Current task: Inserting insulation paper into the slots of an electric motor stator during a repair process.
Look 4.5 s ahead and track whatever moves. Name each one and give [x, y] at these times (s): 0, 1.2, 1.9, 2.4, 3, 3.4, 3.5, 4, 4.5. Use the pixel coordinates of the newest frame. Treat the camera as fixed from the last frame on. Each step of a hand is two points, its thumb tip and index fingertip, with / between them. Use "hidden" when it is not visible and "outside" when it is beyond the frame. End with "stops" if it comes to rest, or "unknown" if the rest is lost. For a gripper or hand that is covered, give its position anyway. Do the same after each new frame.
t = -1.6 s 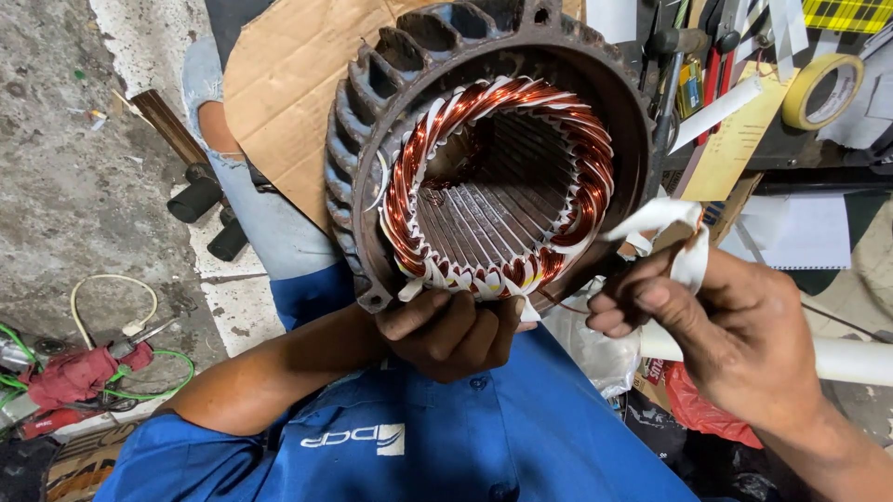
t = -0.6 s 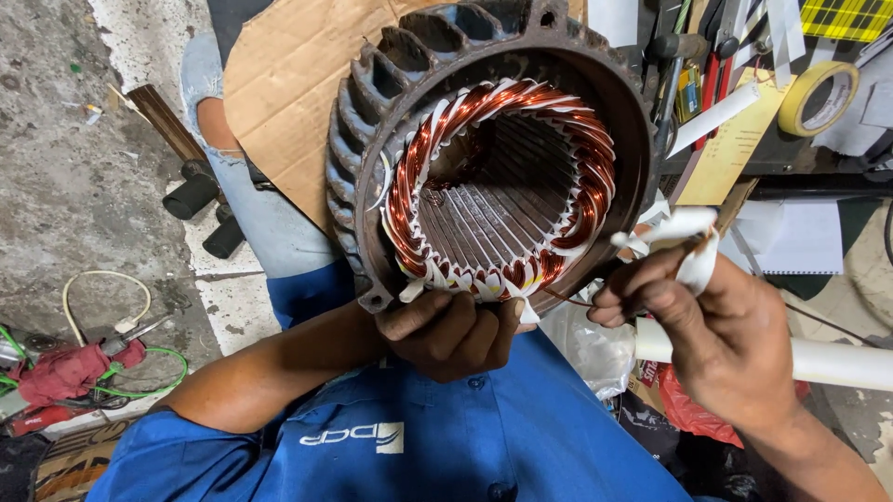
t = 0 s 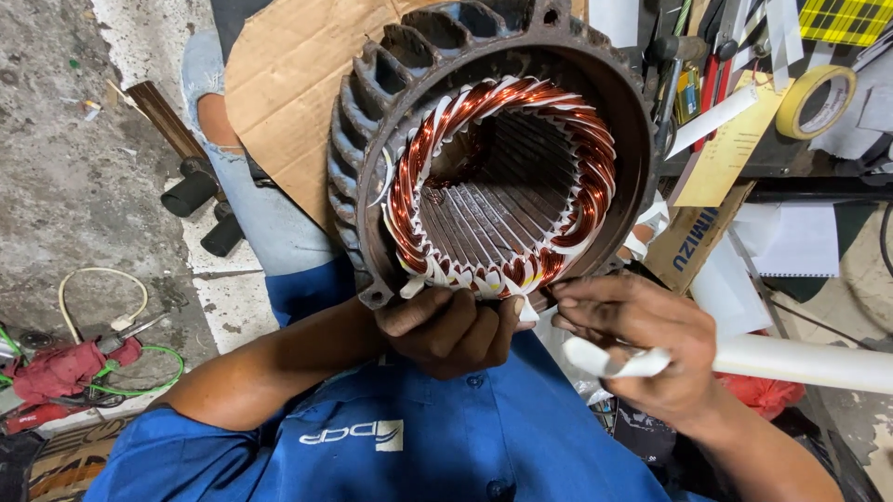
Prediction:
motor stator with copper windings: [494, 165] [492, 208] [483, 187] [500, 183] [491, 195] [495, 193] [501, 200] [496, 205] [493, 204]
white binding tape: [614, 361] [586, 362] [570, 315] [524, 222] [600, 327] [554, 240] [561, 238] [554, 263] [544, 247]
left hand: [509, 297]/[506, 285] [493, 291]/[491, 293] [487, 286]/[501, 278] [482, 295]/[476, 292] [489, 301]/[482, 301] [491, 291]/[486, 286] stops
right hand: [583, 354]/[578, 332] [557, 259]/[535, 244] [528, 210]/[491, 201] [544, 66]/[516, 89] [576, 245]/[559, 239] [557, 204]/[538, 199] [559, 231]/[539, 221] [596, 200]/[569, 192] [588, 188]/[597, 204]

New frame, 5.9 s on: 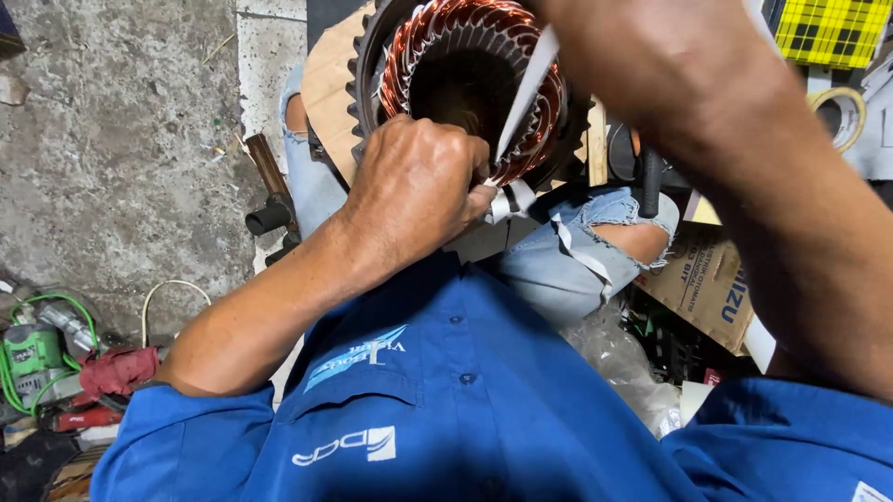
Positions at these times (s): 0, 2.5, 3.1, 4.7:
motor stator with copper windings: [469, 86] [476, 93] [478, 97] [463, 118]
white binding tape: [522, 100] [479, 78] [471, 37] [478, 100]
left hand: [475, 181]/[470, 177] [472, 183]/[472, 181] [477, 186]/[475, 181] [455, 74]/[432, 70]
right hand: [551, 89]/[527, 101] [486, 24]/[526, 41] [484, 100]/[474, 96] [449, 9]/outside

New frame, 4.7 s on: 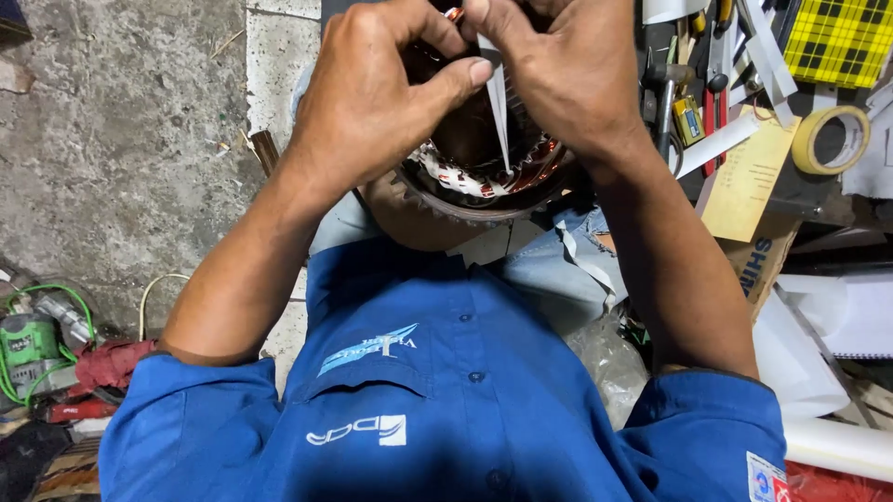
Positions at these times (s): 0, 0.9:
left hand: [474, 71]/[452, 66] [490, 17]/[492, 18]
right hand: [474, 5]/outside outside/[680, 14]

